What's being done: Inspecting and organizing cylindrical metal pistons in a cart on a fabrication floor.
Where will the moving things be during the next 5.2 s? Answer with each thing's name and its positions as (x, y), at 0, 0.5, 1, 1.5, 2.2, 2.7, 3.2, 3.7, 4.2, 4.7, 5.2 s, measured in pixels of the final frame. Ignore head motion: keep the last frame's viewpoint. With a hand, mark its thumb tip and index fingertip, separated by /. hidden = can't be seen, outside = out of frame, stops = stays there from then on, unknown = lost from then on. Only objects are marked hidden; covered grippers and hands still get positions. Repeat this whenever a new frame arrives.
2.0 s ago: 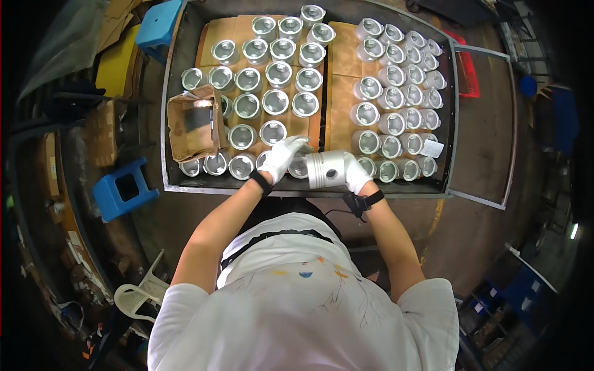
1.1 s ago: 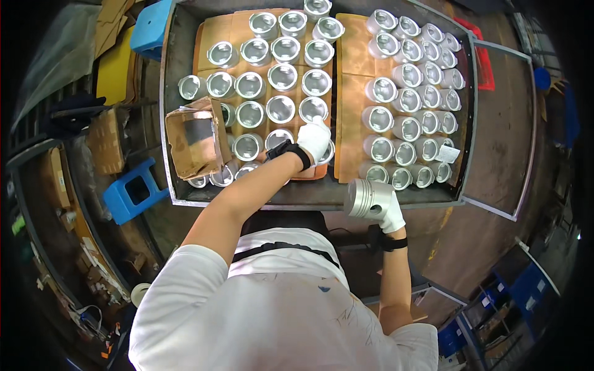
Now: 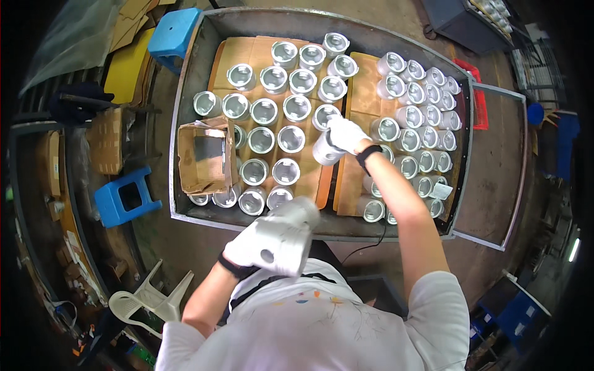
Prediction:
silver metal piston: (328, 148) (335, 198) (273, 352) outside (262, 286) (260, 278) (258, 280) (260, 279) (263, 294) (265, 302) (265, 302)
silver metal piston: (326, 117) (347, 176) (300, 357) outside (263, 301) (263, 294) (262, 297) (261, 297) (265, 311) stops
silver metal piston: (299, 214) (260, 235) (267, 280) (254, 356) hidden hidden hidden hidden hidden (259, 335) (260, 307)
silver metal piston: (279, 249) (222, 251) (227, 247) (246, 337) hidden hidden hidden hidden hidden (231, 322) (249, 329)
left hand: (288, 256)/(296, 236) (242, 261)/(246, 245) (239, 268)/(258, 268) (244, 348)/(250, 345) unknown
right hand: (332, 131)/(331, 130) (352, 183)/(344, 173) (283, 352)/(287, 342) outside (260, 287)/(259, 286) (261, 282)/(259, 281) (260, 286)/(257, 282) (260, 281)/(259, 283) (265, 293)/(263, 292) (259, 337)/(253, 333) (256, 308)/(253, 306)

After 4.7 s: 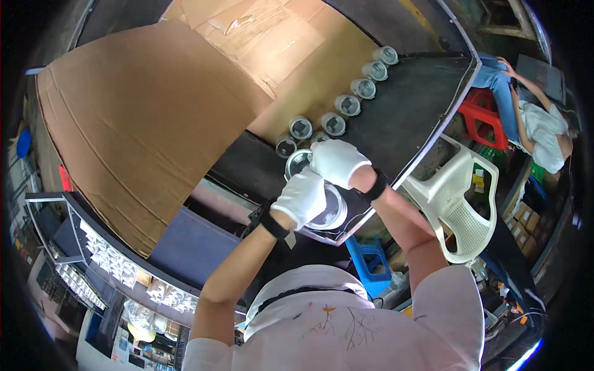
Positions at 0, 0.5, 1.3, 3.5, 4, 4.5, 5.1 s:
silver metal piston: (301, 165) (319, 111) (311, 111) (311, 111) (311, 111) hidden hidden
silver metal piston: (326, 208) (305, 192) (278, 191) (314, 89) (314, 89) hidden hidden
left hand: (318, 189)/(314, 187) (289, 183)/(294, 166) (265, 183)/(265, 163) (268, 189)/(268, 165) (262, 189)/(268, 166) (263, 191)/(262, 179) (185, 288)/(180, 281)
right hand: (306, 162)/(319, 160) (328, 111)/(331, 113) (300, 118)/(300, 128) (342, 87)/(343, 94) (334, 104)/(335, 104) (307, 133)/(311, 134) (182, 332)/(185, 321)

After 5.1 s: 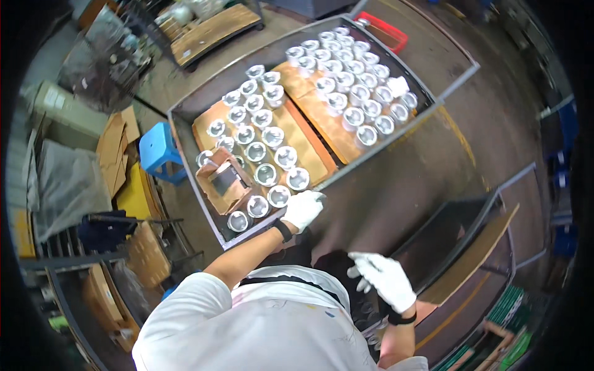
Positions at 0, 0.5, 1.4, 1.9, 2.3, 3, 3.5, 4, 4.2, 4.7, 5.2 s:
silver metal piston: (274, 95) (274, 95) (273, 104) (277, 96) (279, 103) (304, 141) (310, 147) stops
silver metal piston: (271, 79) (271, 79) (271, 79) (271, 79) (271, 87) (288, 117) stops
silver metal piston: (255, 72) (255, 72) (255, 72) (255, 72) (255, 72) (255, 72) (255, 72) (254, 76) (253, 75) (292, 88) (321, 136)
left hand: (319, 203)/(325, 198) (277, 200)/(278, 199) (279, 196)/(276, 193) (288, 205)/(288, 201) (287, 205)/(286, 201) (284, 195)/(284, 191) (285, 191)/(285, 187) (294, 204)/(293, 199) (295, 208)/(294, 204) (284, 195)/(284, 189) (286, 178)/(288, 174)
right hand: (362, 265)/(354, 258) (281, 77)/(285, 84) (269, 98)/(270, 97) (276, 85)/(275, 87) (274, 95)/(274, 99) (301, 134)/(302, 136) (304, 135)/(306, 136) (260, 81)/(260, 81) (259, 79)/(259, 78) (299, 84)/(298, 87) (328, 138)/(320, 138)

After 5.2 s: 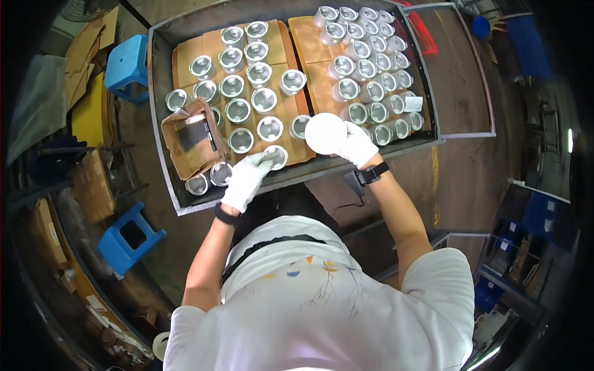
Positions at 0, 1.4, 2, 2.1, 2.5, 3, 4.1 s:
silver metal piston: (300, 127) (300, 127) (300, 127) (300, 127) (300, 127) (300, 127) (305, 138)
silver metal piston: (327, 134) (285, 146) (293, 158) (287, 157) (279, 145) (267, 144) (337, 153)
left hand: (270, 165)/(272, 158) (265, 124)/(299, 131) (275, 138)/(293, 138) (272, 139)/(294, 139) (260, 131)/(271, 121) (249, 125)/(278, 128) (311, 127)/(307, 122)
right hand: (331, 136)/(321, 130) (306, 149)/(309, 138) (301, 128)/(305, 138) (312, 111)/(309, 133) (331, 124)/(324, 147) (332, 125)/(327, 147) (339, 152)/(335, 147)

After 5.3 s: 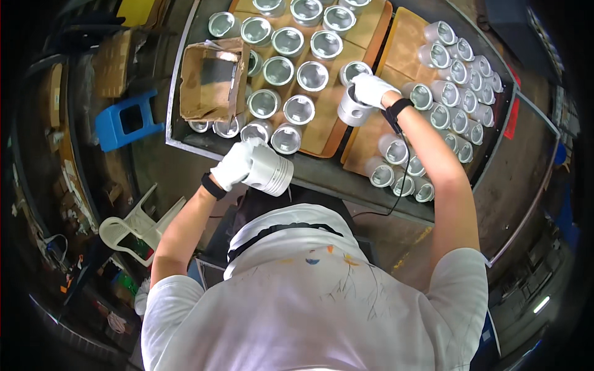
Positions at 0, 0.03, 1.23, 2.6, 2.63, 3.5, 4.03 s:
silver metal piston: (268, 171) (267, 170) (286, 142) (236, 299) (236, 295) (245, 288) (242, 289)
silver metal piston: (355, 73) (355, 74) (342, 275) (240, 282) (240, 279) (245, 263) (245, 264)
silver metal piston: (355, 107) (354, 105) (318, 300) (237, 277) (238, 274) (247, 256) (248, 255)
silver metal piston: (286, 139) (286, 139) (302, 158) (241, 295) (242, 289) (246, 261) (244, 260)
left hand: (264, 164)/(268, 152) (263, 163)/(267, 153) (280, 147)/(295, 148) (231, 293)/(238, 287) (234, 287)/(241, 282) (244, 273)/(248, 266) (244, 272)/(247, 267)
right hand: (354, 89)/(354, 90) (353, 89)/(354, 89) (317, 280)/(322, 272) (236, 275)/(238, 273) (235, 273)/(237, 271) (245, 256)/(245, 254) (245, 254)/(246, 252)

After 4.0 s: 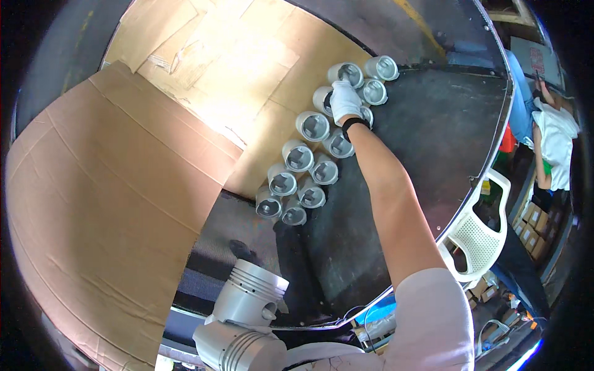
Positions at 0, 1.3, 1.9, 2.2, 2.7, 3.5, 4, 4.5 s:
silver metal piston: (241, 351) (281, 291) (235, 319) (235, 321) (259, 296) (251, 188) (248, 189) hidden
silver metal piston: (251, 295) (305, 110) (363, 49) (358, 48) (358, 48) (358, 48) (358, 48) hidden
left hand: (243, 317)/(237, 310) (278, 286)/(268, 264) (237, 304)/(225, 282) (230, 297)/(226, 283) (252, 288)/(240, 274) (244, 295)/(246, 288) (249, 294)/(246, 289) (261, 308)/(260, 305)
right hand: (336, 89)/(334, 88) (324, 110)/(326, 107) (370, 58)/(376, 57) (379, 54)/(382, 58) (272, 307)/(275, 274) (256, 186)/(259, 184) (258, 189)/(258, 190) (275, 187)/(272, 185)

